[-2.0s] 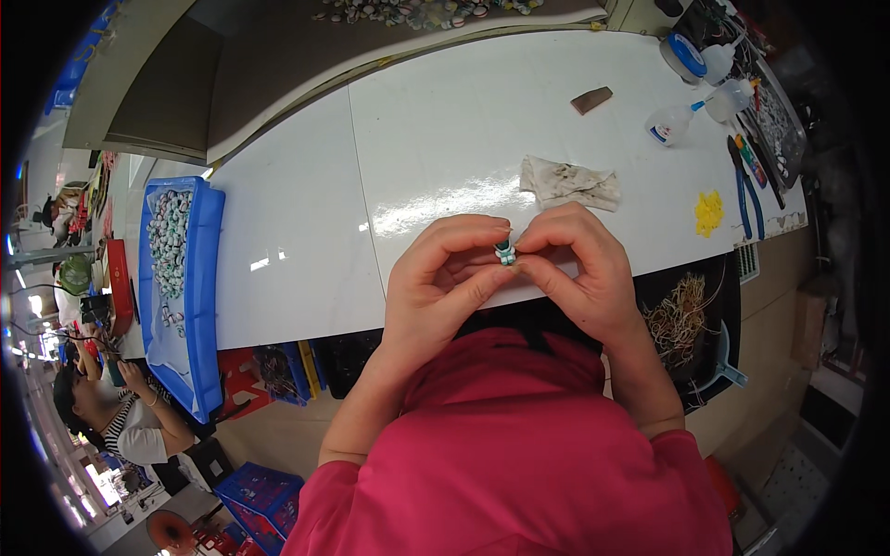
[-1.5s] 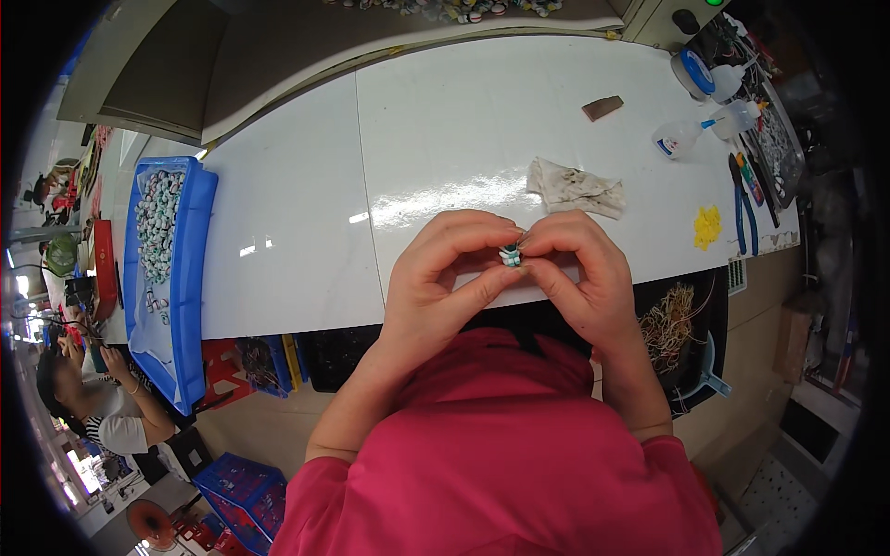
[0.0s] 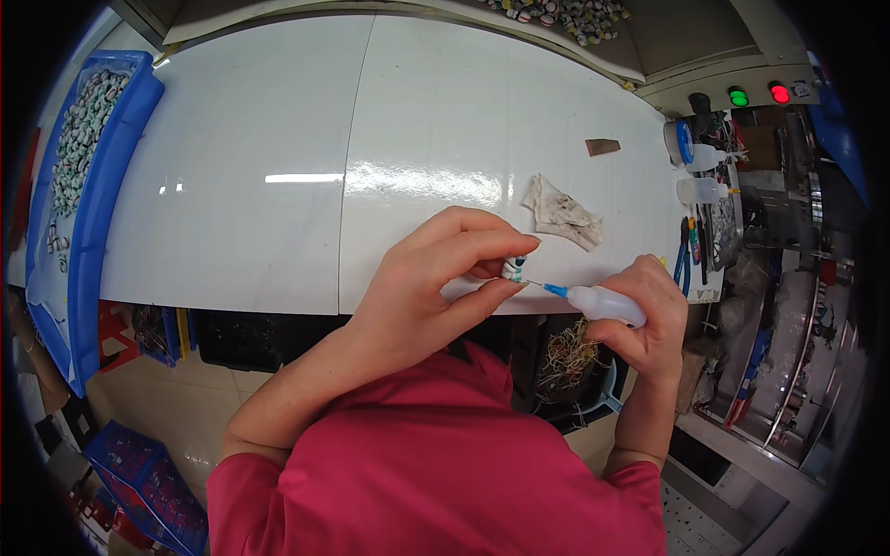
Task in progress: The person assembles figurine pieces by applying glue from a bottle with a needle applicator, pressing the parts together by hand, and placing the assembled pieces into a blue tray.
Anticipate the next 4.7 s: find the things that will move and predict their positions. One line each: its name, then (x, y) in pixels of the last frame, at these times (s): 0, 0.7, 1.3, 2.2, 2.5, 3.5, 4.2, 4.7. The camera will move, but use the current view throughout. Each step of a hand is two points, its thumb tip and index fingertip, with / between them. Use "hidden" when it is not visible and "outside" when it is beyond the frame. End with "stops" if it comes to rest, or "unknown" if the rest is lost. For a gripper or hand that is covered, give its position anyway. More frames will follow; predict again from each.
white and teal figurine: (515, 268) (511, 270) (517, 266) (514, 263) (500, 265) (493, 266) (493, 258) (552, 226)
glue bottle with blue needle tip: (601, 303) (594, 297) (666, 203) (659, 193) stops
left hand: (503, 286)/(531, 245) (502, 288)/(532, 248) (506, 286)/(537, 243) (491, 281)/(525, 243) (479, 276)/(509, 246) (473, 276)/(500, 247) (471, 278)/(504, 221) (532, 248)/(560, 195)
right hand: (576, 340)/(604, 290) (568, 332)/(597, 286) (649, 211)/(657, 190) (515, 278)/(530, 261) (507, 277)/(518, 261) (505, 277)/(511, 264) (508, 277)/(513, 265) (561, 246)/(565, 237)

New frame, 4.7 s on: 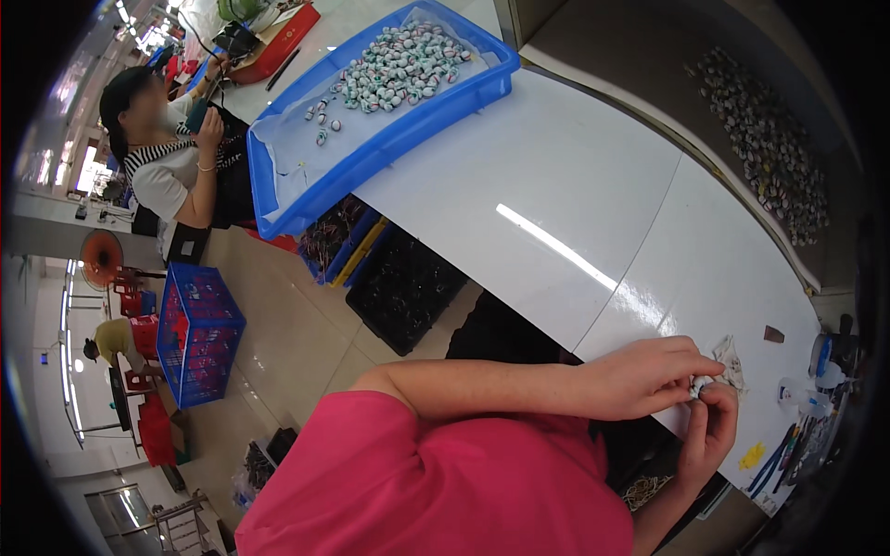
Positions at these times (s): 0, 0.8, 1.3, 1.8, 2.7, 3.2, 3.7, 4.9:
white and teal figurine: (699, 386) (673, 387) (674, 388) (675, 386) (675, 400) (659, 385) (665, 394) (666, 379)
left hand: (680, 393)/(716, 368) (649, 399)/(684, 377) (648, 399)/(683, 376) (650, 400)/(683, 376) (652, 410)/(681, 388) (643, 389)/(682, 371) (648, 398)/(685, 379) (650, 385)/(685, 364)
right hand: (696, 405)/(702, 400) (674, 403)/(680, 399) (675, 405)/(680, 397) (681, 402)/(686, 392) (678, 415)/(684, 408) (660, 403)/(669, 396) unknown

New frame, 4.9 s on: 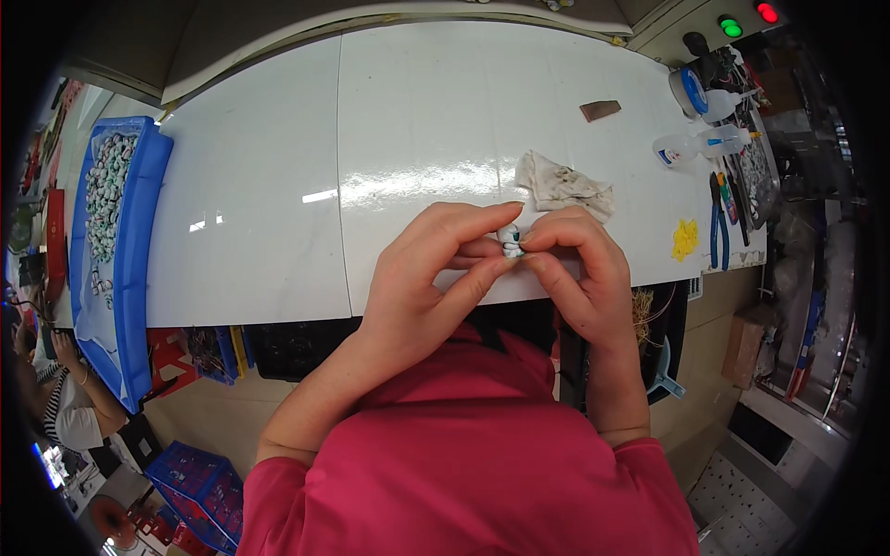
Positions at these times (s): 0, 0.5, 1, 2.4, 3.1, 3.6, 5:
white and teal figurine: (510, 240) (555, 234) (617, 241) (646, 239) hidden hidden hidden
left hand: (496, 263)/(515, 208) (539, 251)/(563, 210) (605, 260)/(620, 218) (636, 259)/(651, 205) (78, 165)/(59, 127) outside (571, 261)/(573, 229)
right hand: (531, 258)/(533, 243) (565, 248)/(577, 227) (617, 254)/(647, 233) (643, 253)/(669, 225) (572, 270)/(570, 246) (574, 249)/(580, 231) (588, 271)/(607, 258)

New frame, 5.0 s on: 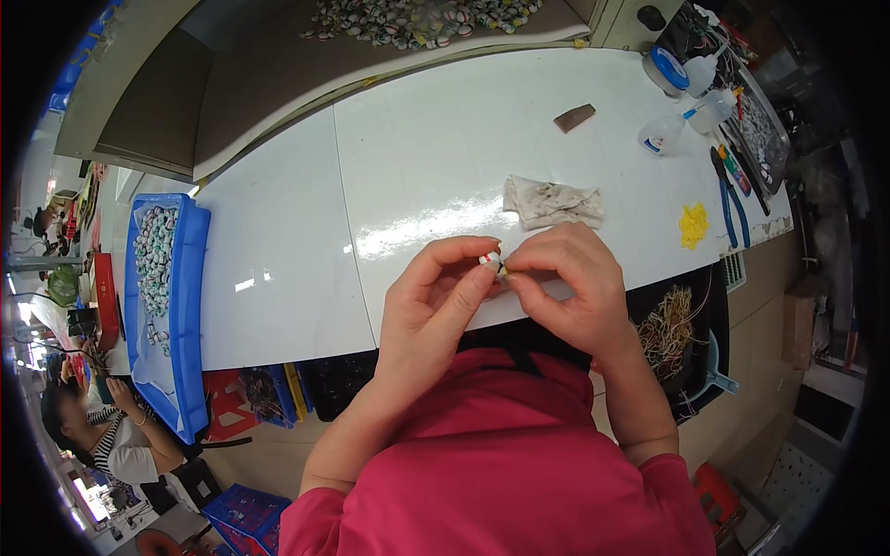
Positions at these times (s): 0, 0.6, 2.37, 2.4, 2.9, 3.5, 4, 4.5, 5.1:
white and teal figurine: (494, 263) (480, 248) (473, 255) (473, 256) (473, 259) (470, 258) (494, 263) (488, 282) (488, 286)
glue bottle with blue needle tip: (662, 132) (662, 132) (662, 132) (662, 132) (662, 132) (662, 132) (663, 128) (676, 234) (601, 298)
small yellow piece: (502, 274) (568, 257) hidden hidden hidden hidden hidden hidden hidden
left hand: (484, 272)/(489, 245) (463, 255)/(474, 224) (448, 252)/(478, 227) (449, 251)/(479, 228) (447, 248)/(482, 238) (465, 260)/(482, 228) (487, 272)/(506, 248) (489, 296)/(488, 270) (485, 299)/(492, 274)
right hand: (518, 277)/(523, 263) (590, 263)/(600, 249) (493, 252)/(487, 239) (495, 252)/(487, 239) (480, 276)/(475, 241) (482, 274)/(488, 248) (674, 141)/(696, 118) (645, 245)/(663, 212) (576, 329)/(598, 285)

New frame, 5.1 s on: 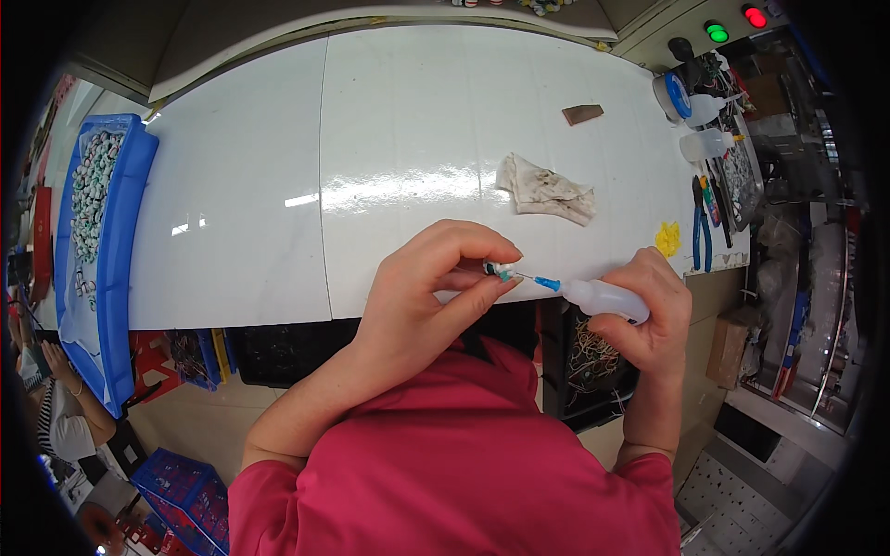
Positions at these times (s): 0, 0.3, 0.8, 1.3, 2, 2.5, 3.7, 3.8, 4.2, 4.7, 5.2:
white and teal figurine: (498, 270) (498, 270) (497, 269) (496, 269) (506, 255) (514, 251) (514, 246) (514, 248) (508, 259) (502, 260) (497, 260)
glue bottle with blue needle tip: (602, 299) (600, 296) (599, 297) (605, 289) (676, 159) stops
stained white cloth: (547, 189) (547, 189) (547, 189) (547, 189) (547, 189) (547, 189) (547, 189) (547, 189) (533, 189) (482, 254) (522, 217)
left hand: (490, 282)/(507, 257) (492, 282)/(507, 255) (493, 283)/(507, 256) (495, 282)/(506, 256) (497, 277)/(515, 235) (502, 269)/(523, 225) (501, 263)/(516, 227) (498, 261)/(510, 229) (502, 270)/(510, 250) (489, 278)/(497, 249) (490, 271)/(500, 248)
right hand: (575, 326)/(605, 287) (573, 322)/(604, 285) (574, 324)/(605, 284) (588, 316)/(614, 273) (629, 235)/(648, 208) (530, 263)/(536, 244) (535, 259)/(538, 245) (535, 261)/(540, 247) (570, 234)/(576, 212) (535, 285)/(529, 269) (567, 254)/(566, 233)

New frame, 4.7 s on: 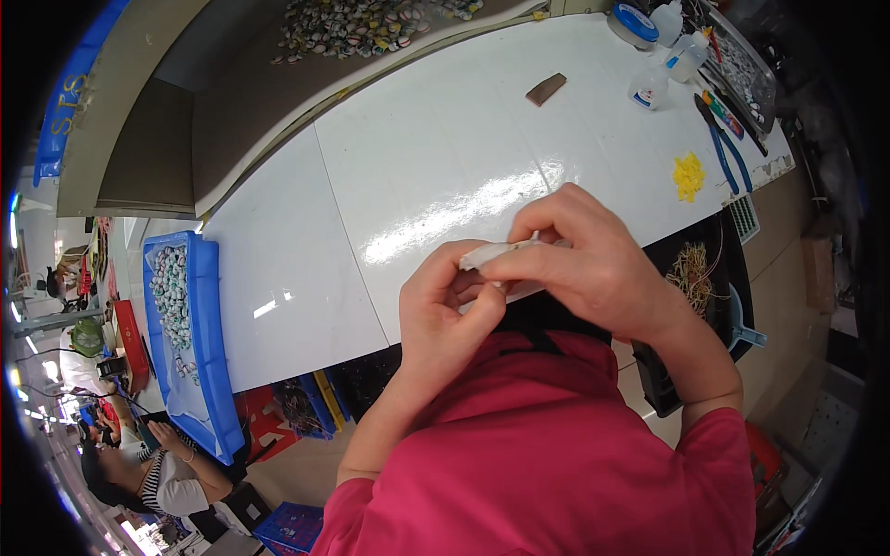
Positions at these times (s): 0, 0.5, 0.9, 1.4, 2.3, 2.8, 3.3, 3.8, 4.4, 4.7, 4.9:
white and teal figurine: hidden hidden hidden hidden hidden hidden hidden (466, 245) (473, 265) stops
stained white cloth: (503, 256) (533, 209) (551, 190) stops
left hand: (495, 278)/(493, 250) (489, 272)/(493, 249) (493, 265)/(496, 239) (488, 258)/(497, 233) (184, 290)/(168, 282) (337, 74)/(326, 56) (301, 102)/(291, 94) (463, 261)/(458, 227) (454, 265)/(468, 241) stops
right hand: (530, 272)/(506, 261) (558, 232)/(542, 213) (524, 258)/(522, 242) (516, 252)/(519, 237) (527, 271)/(523, 263) (507, 248)/(505, 237) (493, 250)/(489, 239) (488, 272)/(491, 249) (493, 275)/(496, 259) stops

